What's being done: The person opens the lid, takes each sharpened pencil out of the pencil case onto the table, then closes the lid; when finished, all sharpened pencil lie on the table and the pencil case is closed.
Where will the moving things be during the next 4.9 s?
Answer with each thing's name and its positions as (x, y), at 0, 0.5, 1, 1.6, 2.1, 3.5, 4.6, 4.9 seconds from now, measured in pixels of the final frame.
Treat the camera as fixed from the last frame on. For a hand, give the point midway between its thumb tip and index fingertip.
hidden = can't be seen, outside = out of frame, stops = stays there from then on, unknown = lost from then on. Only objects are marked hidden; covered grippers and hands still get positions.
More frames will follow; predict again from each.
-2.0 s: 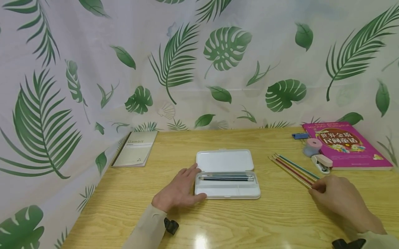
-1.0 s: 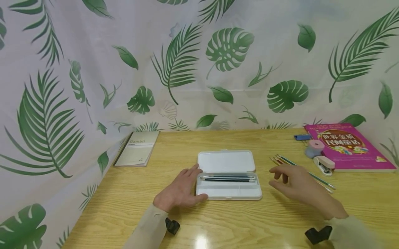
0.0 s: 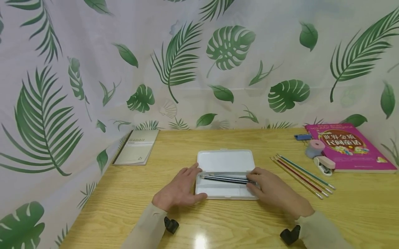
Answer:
green pencil: (232, 178) (236, 179) (231, 183) (236, 184) (237, 181) (299, 183) stops
right hand: (248, 176) (249, 178) (251, 181) (252, 181) (255, 176) (308, 188) (297, 181) (269, 175)

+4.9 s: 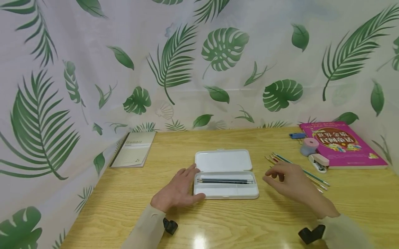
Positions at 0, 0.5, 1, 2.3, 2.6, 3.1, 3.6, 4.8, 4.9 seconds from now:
teal blue pencil: (223, 179) (223, 179) (224, 179) (228, 182) (228, 180) (230, 180) (237, 173) (285, 178) (285, 178)
right hand: (265, 174) (240, 175) (246, 181) (249, 178) (250, 176) (251, 176) (262, 173) (302, 189) (301, 190)

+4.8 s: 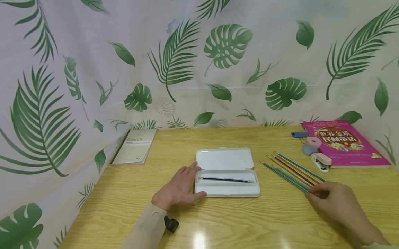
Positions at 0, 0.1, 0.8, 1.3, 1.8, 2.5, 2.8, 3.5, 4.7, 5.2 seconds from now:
dark navy pencil: (226, 180) (226, 180) (226, 180) (226, 180) (226, 180) (227, 180) (228, 182) (228, 180) (248, 172) (284, 175)
right hand: (303, 189) (303, 189) (296, 186) (267, 175) (244, 174) (248, 179) (249, 179) (250, 177) (273, 176) (302, 182)

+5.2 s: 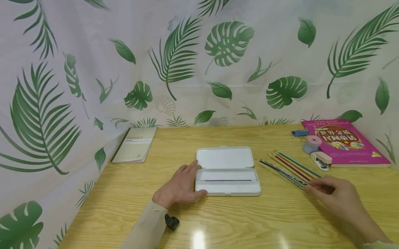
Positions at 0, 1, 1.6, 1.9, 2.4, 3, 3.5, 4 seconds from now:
dark navy pencil: (286, 174) (283, 179) (288, 182) stops
right hand: (302, 181) (301, 190) (284, 177) (263, 174) (245, 175) (250, 178) stops

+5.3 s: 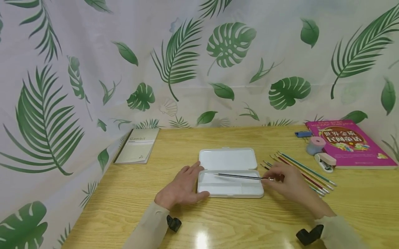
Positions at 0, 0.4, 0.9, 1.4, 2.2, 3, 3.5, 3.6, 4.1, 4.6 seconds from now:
thin black pencil: (244, 176) (270, 172) (289, 182) (286, 182) (283, 182) (283, 182) (283, 182) (283, 182) (283, 182) hidden
right hand: (263, 175) (290, 177) (307, 188) (302, 192) (296, 179) (250, 144) (254, 141) (255, 141) (257, 146) (260, 152)

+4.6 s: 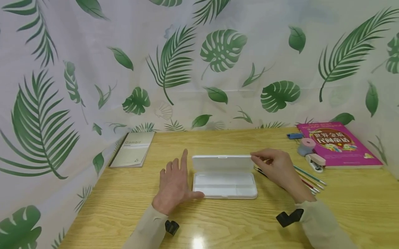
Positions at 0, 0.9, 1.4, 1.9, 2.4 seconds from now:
left hand: (202, 168) (209, 168) (210, 173) (209, 176) (209, 178)
right hand: (253, 154) (251, 171) (250, 176) stops

